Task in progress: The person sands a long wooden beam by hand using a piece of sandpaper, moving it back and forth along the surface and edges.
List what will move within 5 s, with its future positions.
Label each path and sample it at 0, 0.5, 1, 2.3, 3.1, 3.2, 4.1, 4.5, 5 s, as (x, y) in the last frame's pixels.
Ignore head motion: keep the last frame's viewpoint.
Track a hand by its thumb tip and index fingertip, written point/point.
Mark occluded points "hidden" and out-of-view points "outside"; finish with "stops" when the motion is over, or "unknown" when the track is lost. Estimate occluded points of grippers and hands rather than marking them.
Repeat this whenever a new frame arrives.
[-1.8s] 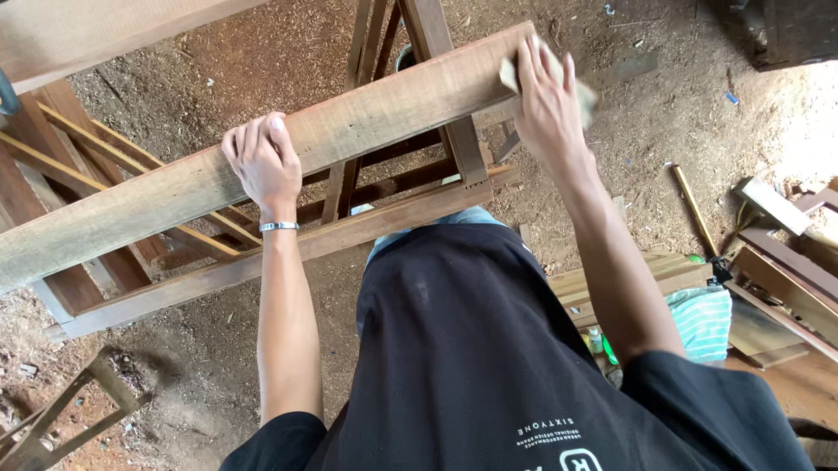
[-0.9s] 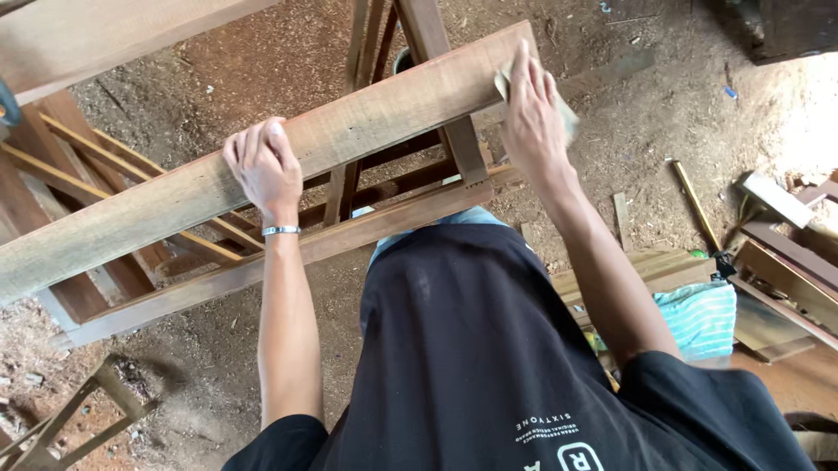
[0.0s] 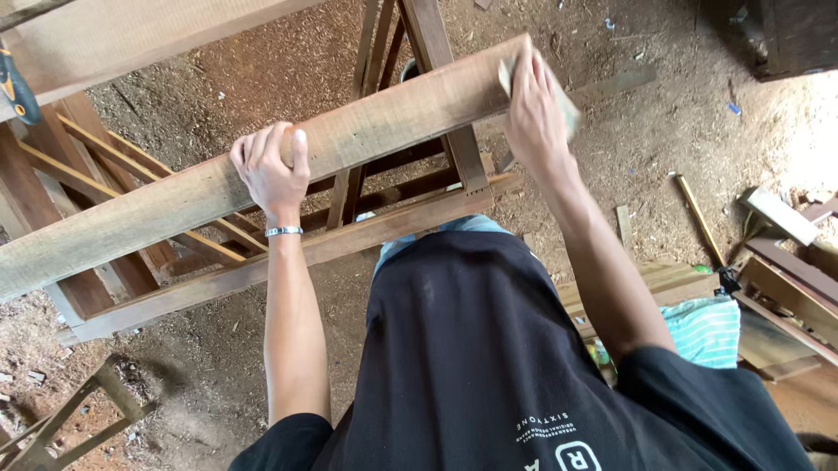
folded piece of sandpaper: (541, 94) (545, 109) (550, 121) (541, 95) (551, 140) (562, 126) (550, 144) (540, 123) (545, 113)
right hand: (533, 92)/(537, 39) (531, 118)/(535, 60) (535, 122)/(536, 71) (526, 105)/(529, 48) (544, 153)/(556, 100) (554, 137)/(566, 83) (530, 151)/(537, 97) (530, 131)/(527, 81) (535, 119)/(536, 67)

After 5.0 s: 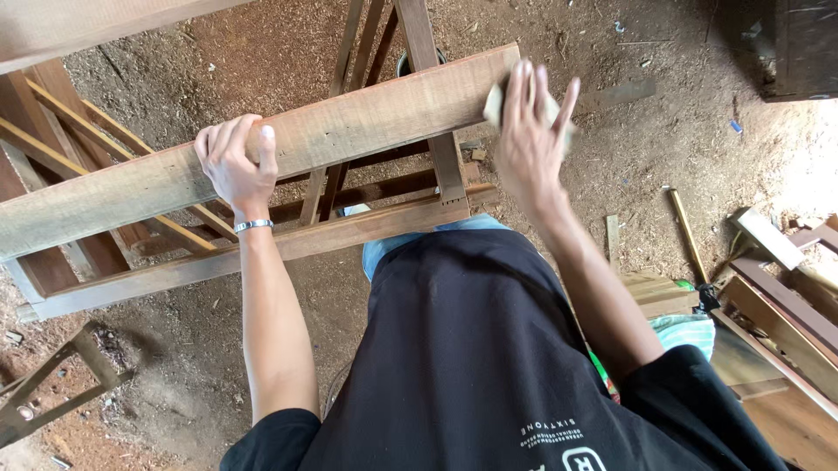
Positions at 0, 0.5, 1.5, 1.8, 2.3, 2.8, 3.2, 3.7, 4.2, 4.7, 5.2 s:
folded piece of sandpaper: (529, 115) (476, 128) (366, 126) (393, 126) (393, 129) (263, 174) (266, 168) (269, 160) (255, 153) (188, 171) (147, 188)
left hand: (268, 123)/(261, 118) (264, 125)/(257, 119) (200, 142)/(229, 127) (256, 155)/(248, 133) (217, 230)/(184, 199) (207, 240)/(172, 212) (307, 182)/(284, 146) (320, 181)/(296, 138) (303, 155)/(275, 123) (225, 146)/(202, 124) (191, 173)/(174, 145)
right hand: (519, 121)/(522, 68) (453, 142)/(453, 115) (331, 149)/(338, 97) (350, 149)/(372, 93) (344, 130)/(372, 83) (232, 203)/(233, 156) (313, 116)/(290, 115) (311, 91)/(310, 67) (302, 91)/(302, 74) (297, 95)/(298, 80) (322, 73)/(327, 57)

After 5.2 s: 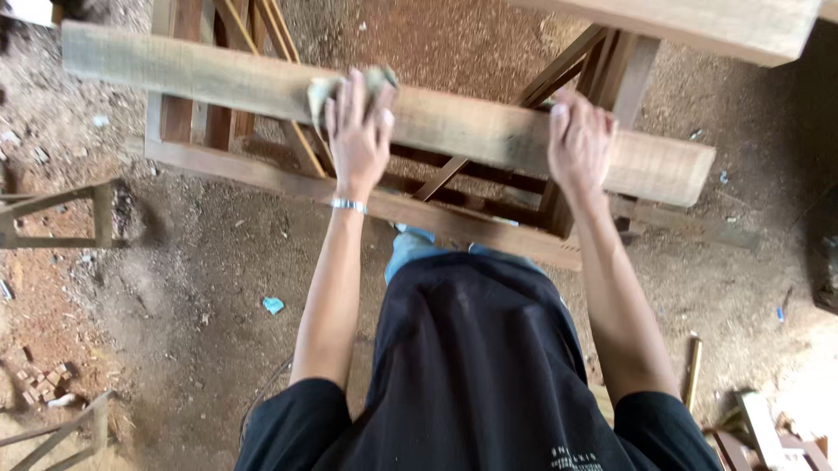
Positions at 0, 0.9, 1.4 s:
folded piece of sandpaper: (352, 101) (367, 108) (201, 64)
left hand: (396, 112)/(398, 81) (403, 138)/(406, 100) (244, 70)/(236, 39)
right hand: (561, 105)/(563, 95) (456, 106)/(467, 93) (393, 155)/(427, 85)

